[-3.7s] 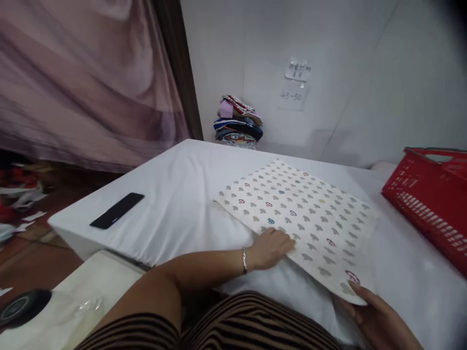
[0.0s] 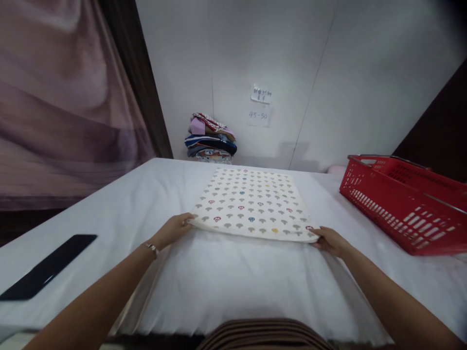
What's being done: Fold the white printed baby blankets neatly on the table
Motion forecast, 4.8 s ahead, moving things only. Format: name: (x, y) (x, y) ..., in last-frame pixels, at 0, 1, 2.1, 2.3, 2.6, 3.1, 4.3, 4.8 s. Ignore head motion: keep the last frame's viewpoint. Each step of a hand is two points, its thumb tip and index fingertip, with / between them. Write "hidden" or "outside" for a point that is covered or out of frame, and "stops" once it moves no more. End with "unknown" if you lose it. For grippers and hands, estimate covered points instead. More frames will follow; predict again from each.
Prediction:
left hand: (189, 225)/(193, 224) (208, 231)/(211, 229) (228, 192)/(225, 187) (229, 190)/(225, 185) (236, 185)/(232, 180) (234, 182)/(231, 178) (226, 224)/(228, 227) (237, 233)/(237, 234)
right hand: (307, 231)/(309, 230) (258, 235)/(253, 236) (266, 188)/(268, 186) (266, 185)/(268, 182) (254, 182)/(257, 178) (256, 180)/(258, 176) (255, 232)/(252, 231) (255, 224)/(252, 225)

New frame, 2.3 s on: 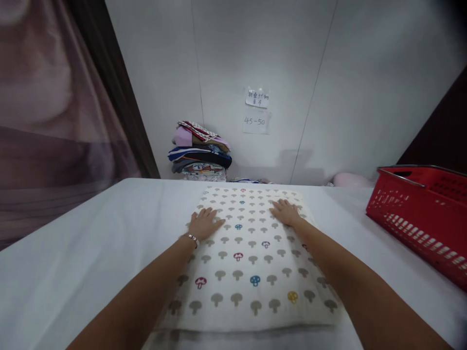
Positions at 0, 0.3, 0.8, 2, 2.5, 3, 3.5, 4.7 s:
left hand: (223, 220)/(218, 211) (231, 212)/(227, 204) (230, 208)/(226, 201) (216, 300)/(219, 300) (235, 319)/(234, 319) (240, 306)/(239, 311) (241, 303)/(241, 304) (248, 302)/(247, 305)
right hand: (272, 209)/(274, 203) (256, 205)/(259, 198) (258, 202)/(261, 196) (265, 312)/(259, 304) (264, 294)/(258, 291) (265, 305)/(257, 300) (264, 300)/(253, 288) (262, 287)/(262, 287)

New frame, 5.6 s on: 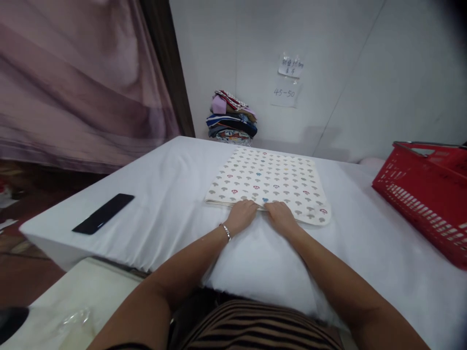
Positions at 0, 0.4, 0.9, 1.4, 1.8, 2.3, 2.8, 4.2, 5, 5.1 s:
left hand: (254, 211)/(256, 210) (241, 205)/(244, 205) (225, 205)/(228, 206) (221, 210)/(226, 211) (222, 207)/(226, 203) (224, 209)/(229, 206) (226, 213)/(231, 209) (255, 208)/(255, 207) stops
right hand: (270, 212)/(264, 210) (270, 212)/(262, 208) (270, 213)/(261, 208) (269, 215)/(261, 212) (296, 214)/(289, 206) (324, 220)/(318, 220) (329, 225)/(319, 219) (329, 216)/(320, 215) (326, 221)/(320, 222) (327, 220)/(320, 221)

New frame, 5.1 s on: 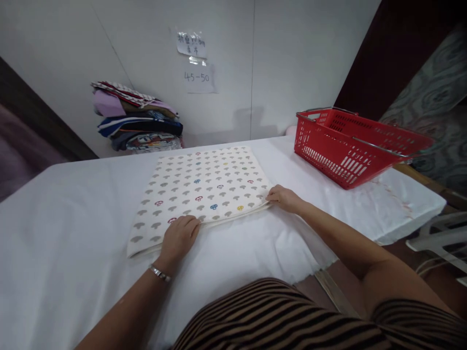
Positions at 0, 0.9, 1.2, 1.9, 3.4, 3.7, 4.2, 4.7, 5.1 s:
left hand: (199, 225)/(201, 225) (201, 230)/(203, 229) (204, 232)/(204, 229) (201, 230)/(203, 228) (200, 232)/(203, 227) (195, 231)/(201, 228) (196, 235)/(205, 233) (198, 236)/(206, 233) (200, 238)/(204, 238)
right hand: (270, 201)/(266, 204) (272, 208)/(267, 209) (274, 206)/(268, 209) (273, 200)/(267, 202) (275, 207)/(267, 204) (275, 204)/(267, 202) (285, 211)/(276, 211) (279, 212)/(273, 213) (214, 218)/(206, 212)

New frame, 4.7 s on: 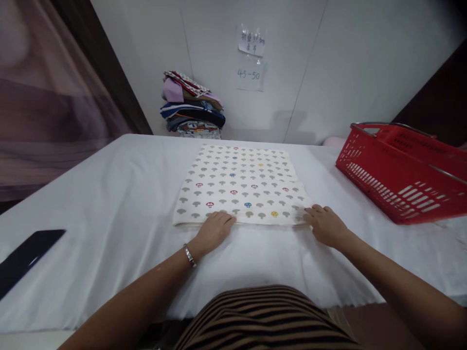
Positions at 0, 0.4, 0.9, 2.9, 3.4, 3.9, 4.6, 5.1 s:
right hand: (312, 224)/(303, 223) (245, 211)/(237, 202) (231, 199)/(227, 187) (236, 155)/(240, 151) (270, 156)/(275, 153) (261, 168)/(264, 163) (232, 226)/(225, 220) (203, 228)/(203, 227)

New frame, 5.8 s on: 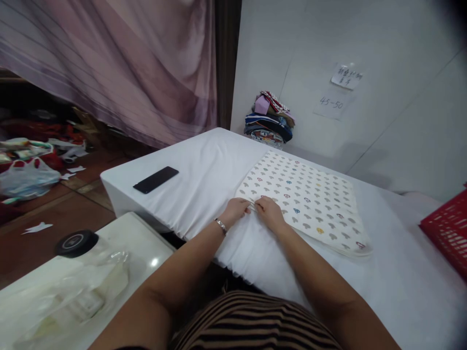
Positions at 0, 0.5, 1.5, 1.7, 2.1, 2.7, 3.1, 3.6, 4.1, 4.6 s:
left hand: (249, 203)/(250, 208) (250, 202)/(250, 203) (236, 198)/(237, 198) (235, 198)/(236, 200) (238, 197)/(238, 198) (273, 213)/(271, 215) (272, 211)/(272, 214) (270, 215)/(269, 218) (249, 203)/(254, 205) (245, 201)/(247, 204)
right hand: (256, 204)/(254, 207) (256, 206)/(252, 206) (254, 205)/(250, 202) (262, 209)/(255, 203) (290, 221)/(282, 216) (288, 218)/(282, 217) (287, 218)/(282, 217) (281, 221)/(280, 219) (282, 218)/(280, 221) (280, 216)/(272, 212)

